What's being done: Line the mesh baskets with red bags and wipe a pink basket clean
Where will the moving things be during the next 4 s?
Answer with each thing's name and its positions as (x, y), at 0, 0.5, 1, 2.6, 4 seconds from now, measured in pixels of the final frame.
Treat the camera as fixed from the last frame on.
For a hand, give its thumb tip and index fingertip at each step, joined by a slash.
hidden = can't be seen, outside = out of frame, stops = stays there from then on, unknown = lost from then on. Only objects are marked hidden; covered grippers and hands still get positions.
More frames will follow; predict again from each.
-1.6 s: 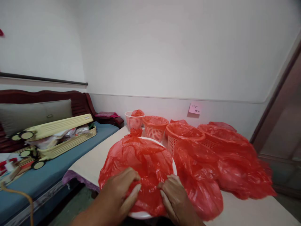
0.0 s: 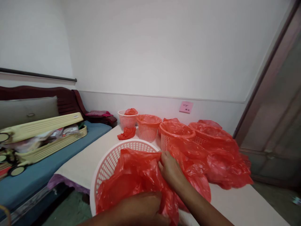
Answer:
white mesh basket: (132, 185) (134, 193) (133, 193) (131, 189) (131, 185)
red plastic bag: (136, 182) (139, 183) (137, 187) (142, 179) (143, 176)
left hand: (168, 223)/(165, 219) (131, 147)/(133, 139) (131, 152)/(129, 152) (131, 140)/(124, 146) (126, 140)/(121, 146)
right hand: (161, 161)/(158, 160) (163, 159)/(160, 159) (163, 161)/(159, 160) (161, 152)/(164, 159) (168, 156)/(171, 158)

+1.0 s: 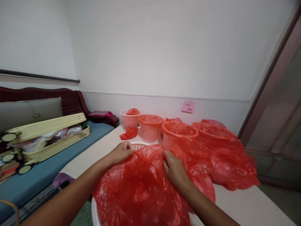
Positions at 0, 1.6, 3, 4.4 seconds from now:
white mesh basket: (136, 191) (134, 188) (134, 184) (142, 185)
red plastic bag: (140, 186) (145, 178) (146, 175) (151, 176)
left hand: (134, 151)/(132, 152) (133, 140)/(127, 145) (129, 139)/(124, 145) unknown
right hand: (166, 161)/(162, 159) (164, 152)/(166, 158) (171, 156)/(174, 158) (154, 145)/(155, 149)

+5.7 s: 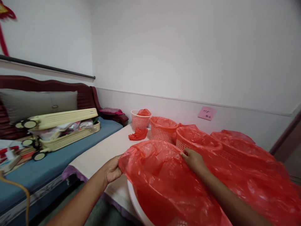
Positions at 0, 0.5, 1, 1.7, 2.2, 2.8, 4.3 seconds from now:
white mesh basket: (167, 191) (167, 193) (167, 192) (165, 187) (157, 179) (157, 178) (160, 177)
red plastic bag: (167, 183) (170, 184) (170, 183) (165, 179) (159, 166) (158, 169) (160, 169)
left hand: (132, 154)/(133, 155) (129, 153)/(130, 156) (131, 158)/(131, 159) (130, 172)/(133, 170) (134, 172)/(134, 169) (133, 178)/(132, 173) (133, 176)/(131, 175)
right hand: (181, 152)/(184, 157) (183, 153)/(185, 158) (183, 154)/(186, 158) (183, 154)/(187, 159) (176, 146)/(178, 151) (189, 156)/(187, 159) (199, 185)/(198, 192)

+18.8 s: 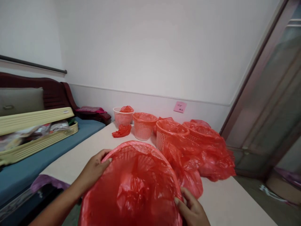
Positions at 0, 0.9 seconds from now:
white mesh basket: (131, 190) (137, 174)
red plastic bag: (131, 186) (137, 170)
left hand: (115, 158)/(117, 152) (117, 202)/(114, 185)
right hand: (173, 196)/(170, 192) (167, 167)/(171, 170)

